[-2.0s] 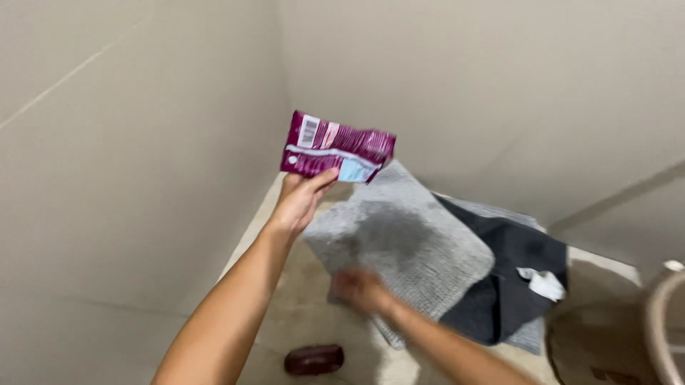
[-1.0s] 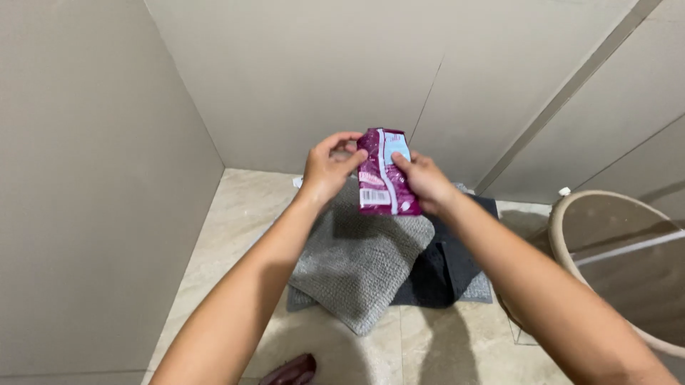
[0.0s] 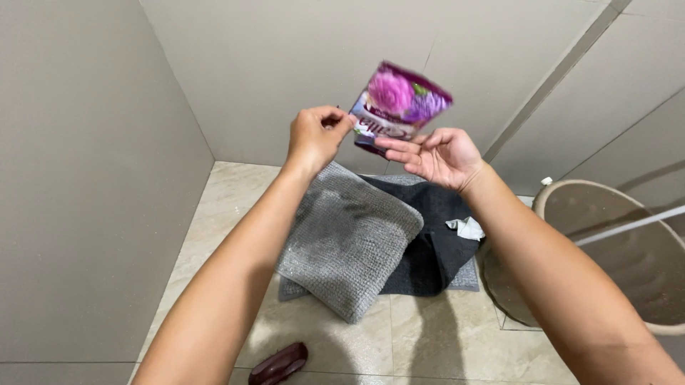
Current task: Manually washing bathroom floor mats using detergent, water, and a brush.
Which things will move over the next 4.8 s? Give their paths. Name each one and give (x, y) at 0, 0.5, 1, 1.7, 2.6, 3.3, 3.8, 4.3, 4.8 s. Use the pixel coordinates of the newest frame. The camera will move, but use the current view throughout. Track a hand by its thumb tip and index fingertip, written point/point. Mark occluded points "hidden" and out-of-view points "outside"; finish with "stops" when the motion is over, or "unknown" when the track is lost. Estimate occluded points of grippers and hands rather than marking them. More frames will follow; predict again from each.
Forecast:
purple floral detergent sachet: (396, 107) (406, 108) (395, 116) (435, 112) (390, 103) (479, 130) (562, 133) (460, 117) (399, 121)
left hand: (354, 119)/(349, 121) (367, 126)/(361, 122) (368, 133)/(361, 134) (404, 128)/(394, 125) (369, 126)/(359, 126) (444, 145)/(434, 142) (520, 150)/(510, 145) (417, 132)/(415, 119) (301, 157)/(300, 158)
right hand: (421, 137)/(386, 136) (404, 123)/(401, 118) (404, 118)/(398, 121) (443, 115)/(438, 115) (397, 107)/(398, 109) (480, 138)/(478, 132) (560, 137)/(557, 138) (459, 118)/(458, 113) (399, 124)/(398, 124)

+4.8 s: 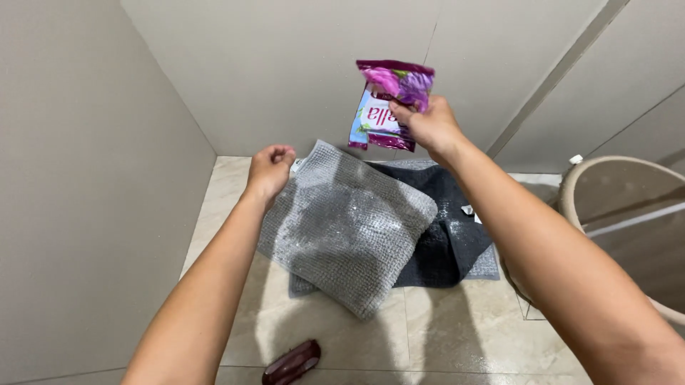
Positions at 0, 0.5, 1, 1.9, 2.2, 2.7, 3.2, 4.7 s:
purple floral detergent sachet: (391, 105) (418, 110) (345, 113) (441, 163) (479, 181) (461, 177) (434, 168) (456, 192)
light gray textured mat: (342, 227) (342, 227) (342, 227) (342, 227) (342, 221) (349, 222) (335, 219) (202, 170)
light gray textured mat: (485, 266) (485, 266) (485, 266) (485, 266) (485, 266) (485, 266) (485, 266) (304, 207)
left hand: (293, 152)/(293, 153) (336, 171)/(337, 171) (331, 144)/(330, 143) (307, 215)/(283, 204) (293, 231)/(263, 212) (300, 235)/(265, 223) (263, 181)/(256, 182) (317, 226)/(284, 222)
right hand: (391, 109)/(390, 108) (421, 110)/(407, 115) (389, 103)/(374, 108) (455, 169)/(457, 158) (492, 184)/(496, 177) (472, 181)/(475, 172) (447, 173)/(450, 163) (466, 195)/(470, 187)

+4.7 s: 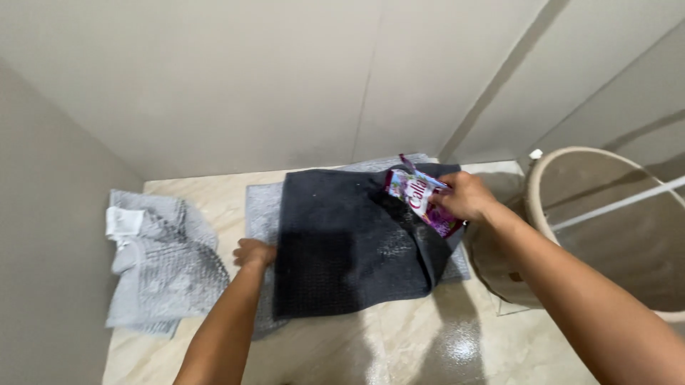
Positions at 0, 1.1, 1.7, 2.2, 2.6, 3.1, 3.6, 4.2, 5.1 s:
purple floral detergent sachet: (422, 197) (385, 179) (429, 199) (428, 190) (423, 196) (415, 201) (403, 199) (419, 201) (451, 171)
dark charcoal mat: (359, 242) (296, 262) (287, 255) (320, 239) (365, 260) (365, 260) (365, 260) (354, 261) (501, 161)
light gray textured mat: (263, 230) (153, 262) (232, 254) (232, 254) (232, 254) (235, 259) (214, 252) (194, 255) (194, 255)
left hand: (281, 244)/(243, 244) (120, 205)/(119, 207) (272, 290)/(261, 252) (336, 221)/(334, 209) (365, 250)/(359, 241) (233, 315)/(219, 264) (175, 256)/(177, 235) (325, 264)/(308, 273) (535, 3)/outside
right hand: (432, 199)/(435, 190) (393, 179)/(392, 167) (437, 198)/(436, 188) (437, 190)/(436, 181) (431, 194)/(429, 184) (425, 199)/(423, 192) (412, 198)/(410, 189) (428, 198)/(426, 187) (518, 141)/(528, 140)

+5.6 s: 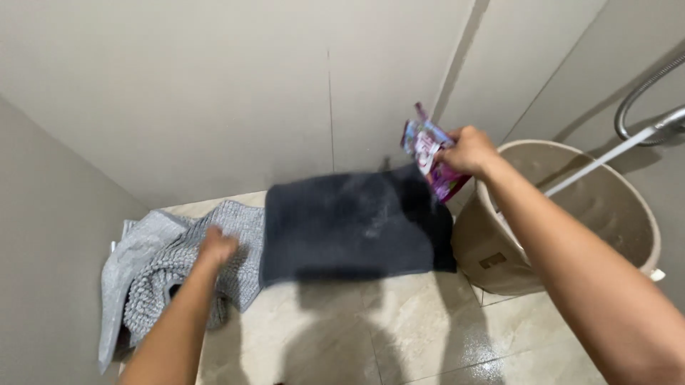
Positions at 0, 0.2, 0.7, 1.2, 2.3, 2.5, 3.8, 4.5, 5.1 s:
purple floral detergent sachet: (432, 155) (406, 170) (398, 189) (414, 208) (390, 181) (356, 176) (320, 176) (319, 178) (313, 183)
dark charcoal mat: (355, 227) (355, 227) (355, 227) (360, 231) (376, 243) stops
light gray textured mat: (177, 273) (177, 273) (151, 274) (181, 268) stops
taupe plastic water dipper: (524, 226) (524, 226) (524, 226) (524, 226) (524, 226) (515, 223) (572, 170) (488, 112) (459, 129)
left hand: (236, 234)/(218, 228) (247, 286)/(258, 256) (179, 284)/(162, 278) (334, 301)/(345, 277) (372, 175)/(381, 170) (344, 171)/(355, 166) (306, 162)/(323, 158) (304, 164)/(324, 160) (298, 171)/(317, 166)
right hand: (437, 155)/(444, 143) (410, 168)/(412, 153) (400, 186)/(400, 174) (419, 205)/(420, 196) (436, 155)/(429, 162) (499, 190)/(497, 201) (612, 193)/(614, 202) (502, 142)/(517, 132) (490, 155)/(500, 145)

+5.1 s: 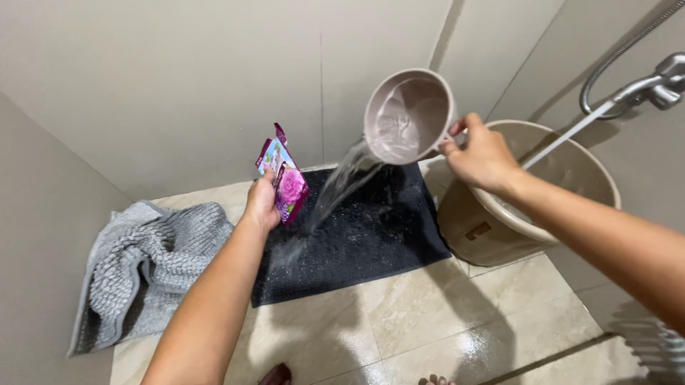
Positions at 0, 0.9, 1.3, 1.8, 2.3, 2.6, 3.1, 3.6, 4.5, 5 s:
purple floral detergent sachet: (284, 178) (328, 184) (342, 151) (336, 122) (355, 111) (372, 103) (363, 104) (347, 113) (338, 101) (384, 93)
taupe plastic water dipper: (409, 117) (499, 180) (484, 192) stops
left hand: (268, 165)/(287, 160) (308, 166)/(315, 163) (313, 149)/(323, 139) (309, 159)/(307, 158) (321, 156)/(318, 148) (329, 136)/(327, 134) (353, 134)/(352, 127) (348, 136)/(348, 132) (336, 119)/(334, 117) (373, 120)/(370, 119)
right hand: (445, 142)/(455, 133) (506, 187)/(519, 189) (344, 199)/(344, 196) (344, 143)/(344, 138) (365, 120)/(365, 112) (382, 107)/(389, 97) (382, 109)/(383, 96) (358, 123)/(363, 122) (344, 110)/(346, 104) (396, 99)/(404, 98)

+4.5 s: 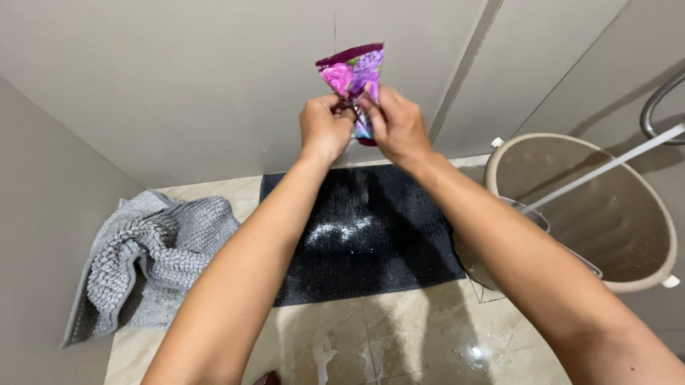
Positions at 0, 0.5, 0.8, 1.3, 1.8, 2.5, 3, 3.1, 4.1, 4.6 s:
purple floral detergent sachet: (356, 89) (407, 82) (409, 86) (370, 89) (333, 97) (335, 100) (341, 101) (342, 104) (344, 108) (296, 152)
left hand: (353, 108)/(351, 105) (393, 111)/(390, 110) (386, 108)/(384, 107) (361, 115)/(355, 114) (328, 127)/(323, 127) (325, 129)/(322, 129) (331, 127)/(326, 129) (331, 128)/(327, 129) (324, 127)/(320, 122) (300, 146)/(283, 151)
right hand: (361, 100)/(365, 93) (420, 90)/(430, 89) (423, 109)/(423, 91) (382, 118)/(389, 98) (356, 131)/(355, 106) (350, 145)/(353, 114) (349, 145)/(349, 131) (348, 140)/(350, 134) (342, 143)/(347, 128) (333, 164)/(331, 164)

